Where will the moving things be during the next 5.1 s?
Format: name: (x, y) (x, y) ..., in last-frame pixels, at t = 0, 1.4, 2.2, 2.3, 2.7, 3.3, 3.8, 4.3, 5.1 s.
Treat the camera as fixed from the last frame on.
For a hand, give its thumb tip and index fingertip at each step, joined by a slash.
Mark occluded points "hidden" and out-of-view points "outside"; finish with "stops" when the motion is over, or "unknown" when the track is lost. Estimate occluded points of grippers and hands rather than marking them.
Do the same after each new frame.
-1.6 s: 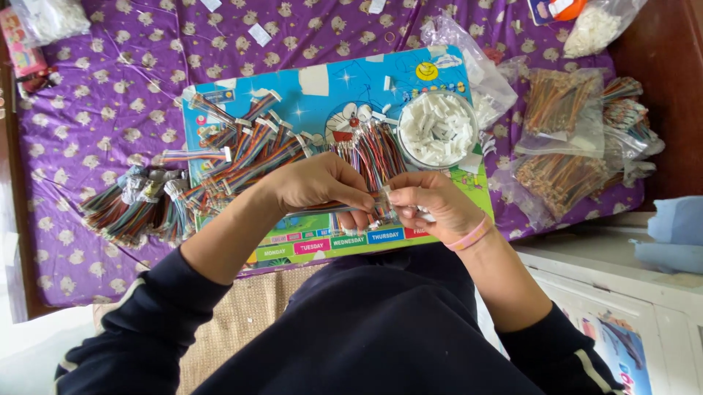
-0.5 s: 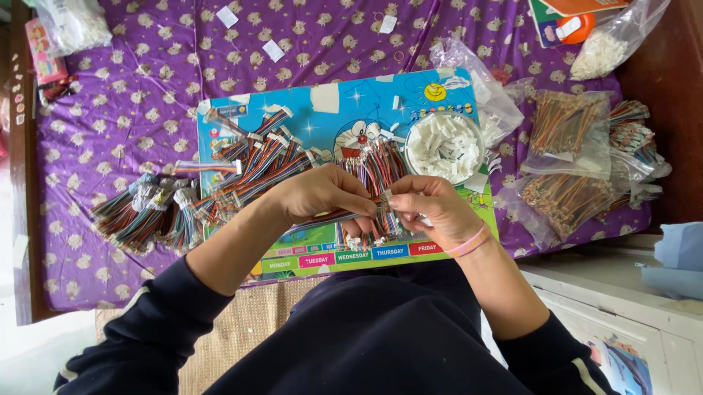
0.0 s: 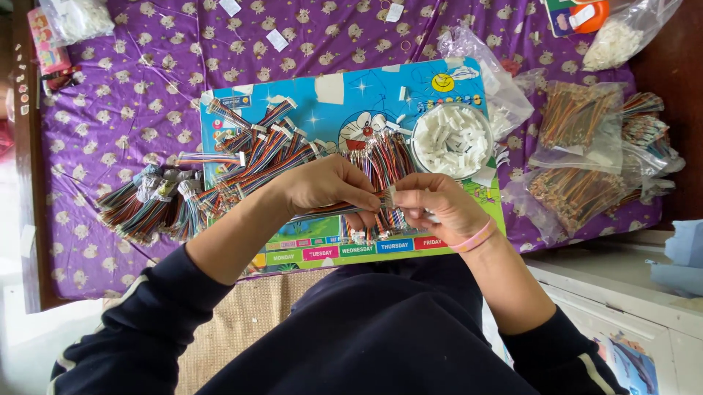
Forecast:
multicolored ribbon cable: (330, 208) (338, 203) (344, 200) (344, 199) (345, 200) (340, 202) (351, 204) (355, 203) (338, 200)
small white connector housing: (391, 196) (393, 188) (399, 188) (400, 189) (400, 190) (393, 186) (401, 185) (404, 182) (391, 181)
left hand: (379, 209)/(381, 207) (384, 189)/(387, 201) (388, 179)/(387, 191) (388, 180)/(387, 194) (392, 185)/(381, 200) (387, 177)/(377, 195) (398, 190)/(401, 203) (401, 187)/(405, 205) (387, 188)/(382, 199)
right hand: (396, 200)/(391, 195) (394, 195)/(393, 186) (401, 195)/(394, 189) (403, 195)/(396, 189) (403, 197)/(397, 192) (396, 191)/(390, 188) (406, 191)/(402, 185) (410, 189)/(407, 182) (397, 187)/(394, 180)

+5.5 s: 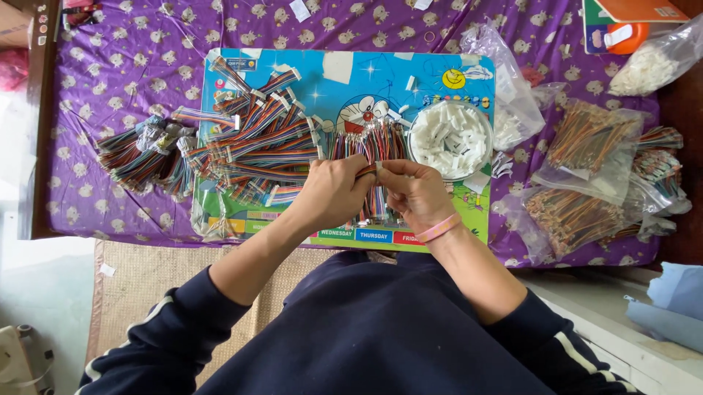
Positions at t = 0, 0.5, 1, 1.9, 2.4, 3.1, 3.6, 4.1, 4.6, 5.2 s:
multicolored ribbon cable: (324, 183) (277, 141) stops
multicolored ribbon cable: hidden hidden (343, 180) (358, 159) (369, 114) (412, 125) (375, 115) (379, 100) (356, 119) (366, 160)
small white connector housing: (379, 170) (249, 167) stops
left hand: (372, 177)/(362, 185) (362, 199)/(333, 200) (339, 198)/(327, 207) (370, 178)/(366, 188) (374, 156)/(385, 159) (407, 160)/(389, 147) (384, 159)/(380, 168) (388, 163)/(398, 174) (372, 132)/(383, 141) (373, 111)/(381, 117)
right hand: (375, 172)/(376, 166) (411, 148)/(404, 145) (350, 203)/(362, 222) (384, 180)/(389, 192) (390, 166)/(384, 182) (407, 173)/(403, 176) (392, 161)/(386, 166) (388, 173)/(384, 181) (380, 181)/(380, 194) (389, 201)/(386, 207)

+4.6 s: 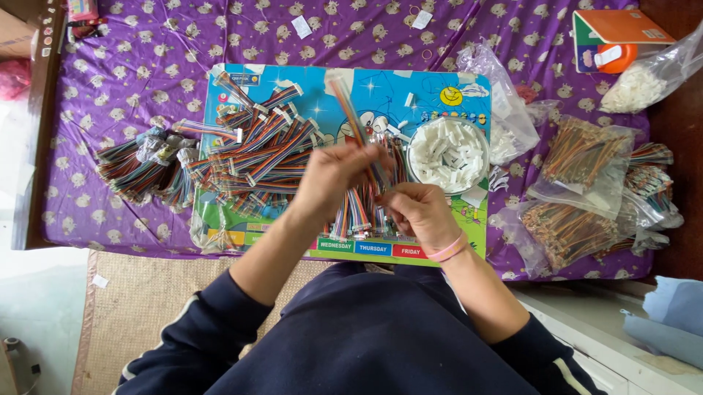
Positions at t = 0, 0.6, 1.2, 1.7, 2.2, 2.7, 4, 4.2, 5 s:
multicolored ribbon cable: (358, 134) (367, 174) (368, 223) (362, 227) (353, 220) (344, 220) (337, 213) stops
left hand: (374, 147)/(384, 155) (376, 127)/(383, 133) (400, 191)/(398, 200) (401, 192)/(402, 199) (387, 197)/(392, 204) (387, 210)/(391, 213) (381, 213)/(384, 218) (380, 213)/(383, 218) (381, 219)/(383, 221)
right hand: (381, 195)/(381, 207) (389, 214)/(386, 220) (399, 168)/(392, 169) (396, 171)/(389, 169) (408, 183)/(398, 173) (395, 197)/(388, 194) (403, 203)/(395, 193) stops

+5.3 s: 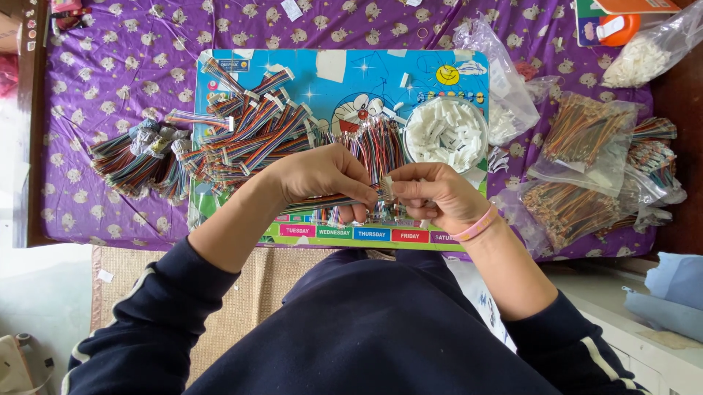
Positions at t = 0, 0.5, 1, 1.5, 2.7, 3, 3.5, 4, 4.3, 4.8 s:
multicolored ribbon cable: (328, 201) (329, 202) (330, 197) (328, 192) (324, 188) (324, 190) (283, 161) stops
multicolored ribbon cable: hidden hidden hidden hidden hidden hidden (349, 175) (349, 168) (346, 169) (357, 158)
small white connector housing: (388, 185) (388, 187) (385, 186) (386, 178) (386, 175) (384, 176) (312, 130) stops
left hand: (376, 204)/(378, 205) (378, 205)/(381, 207) (377, 196)/(377, 205) (376, 186)/(381, 200) (377, 179)/(371, 193) (376, 182)/(365, 194) (279, 103)/(276, 96) (281, 100)/(284, 91) (265, 154)/(271, 148) (308, 149)/(320, 149)
right hand: (395, 189)/(387, 181) (393, 191)/(388, 185) (388, 191)/(386, 186) (386, 186)/(385, 179) (384, 183)/(385, 176) (383, 181)/(383, 177) (377, 187)/(382, 202) (364, 198)/(373, 213) (356, 197)/(366, 207) (374, 176)/(374, 182)

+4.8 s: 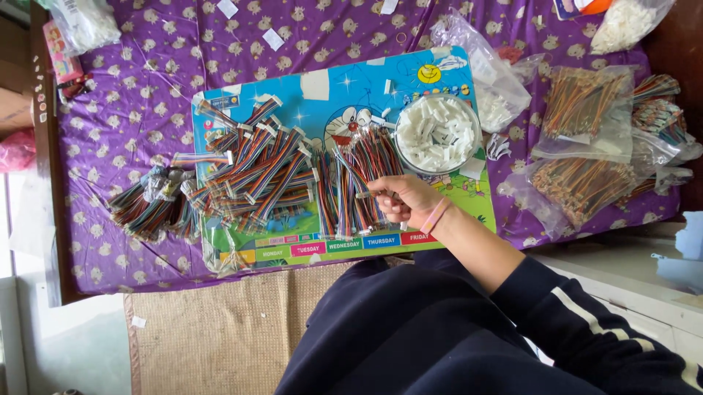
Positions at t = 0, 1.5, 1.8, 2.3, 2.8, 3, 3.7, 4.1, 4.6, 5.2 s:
multicolored ribbon cable: (350, 171) (365, 146) (357, 173) (365, 224) (357, 210) (353, 211) (352, 223) (348, 220) (338, 216) (337, 214)
small white connector housing: hidden hidden hidden hidden hidden hidden hidden (386, 177) (399, 189) (400, 189)
left hand: (295, 174)/(309, 171) (385, 170)/(391, 178) (323, 115)/(338, 115) (401, 182)/(399, 192) (381, 171)/(389, 172) (384, 179)/(389, 187) (394, 196)/(397, 204) (390, 194)/(392, 201) (384, 209)/(386, 213) (385, 208)/(386, 213)
right hand: (370, 187)/(371, 192) (380, 207)/(389, 218) (381, 223)/(380, 230) (398, 158)/(388, 163) (413, 152)/(380, 149) (409, 162)/(391, 152) (375, 161)/(374, 174) (392, 180)/(381, 173) (407, 194)/(398, 181) (408, 196)/(399, 182)

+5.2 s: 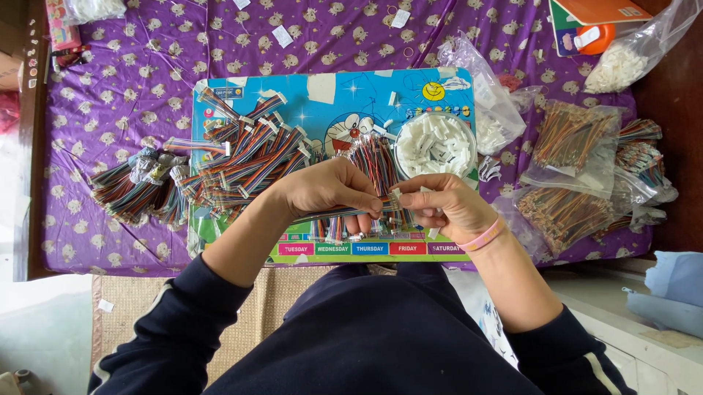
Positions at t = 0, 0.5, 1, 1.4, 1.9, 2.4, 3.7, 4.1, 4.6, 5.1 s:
left hand: (382, 212)/(382, 217) (380, 206)/(380, 213) (381, 209)/(380, 216) (382, 210)/(383, 215) (380, 213)/(381, 217) (381, 209)/(382, 219) (377, 202)/(380, 219) (372, 197)/(377, 206) (373, 198)/(374, 205) (374, 199)/(378, 212)
right hand: (404, 204)/(396, 189) (402, 203)/(394, 190) (401, 205)/(393, 193) (401, 205)/(393, 193) (396, 210)/(392, 201) (389, 210)/(388, 202) (385, 207)/(385, 201) (390, 204)/(387, 198) (387, 208)/(384, 201) (383, 204)/(383, 198)

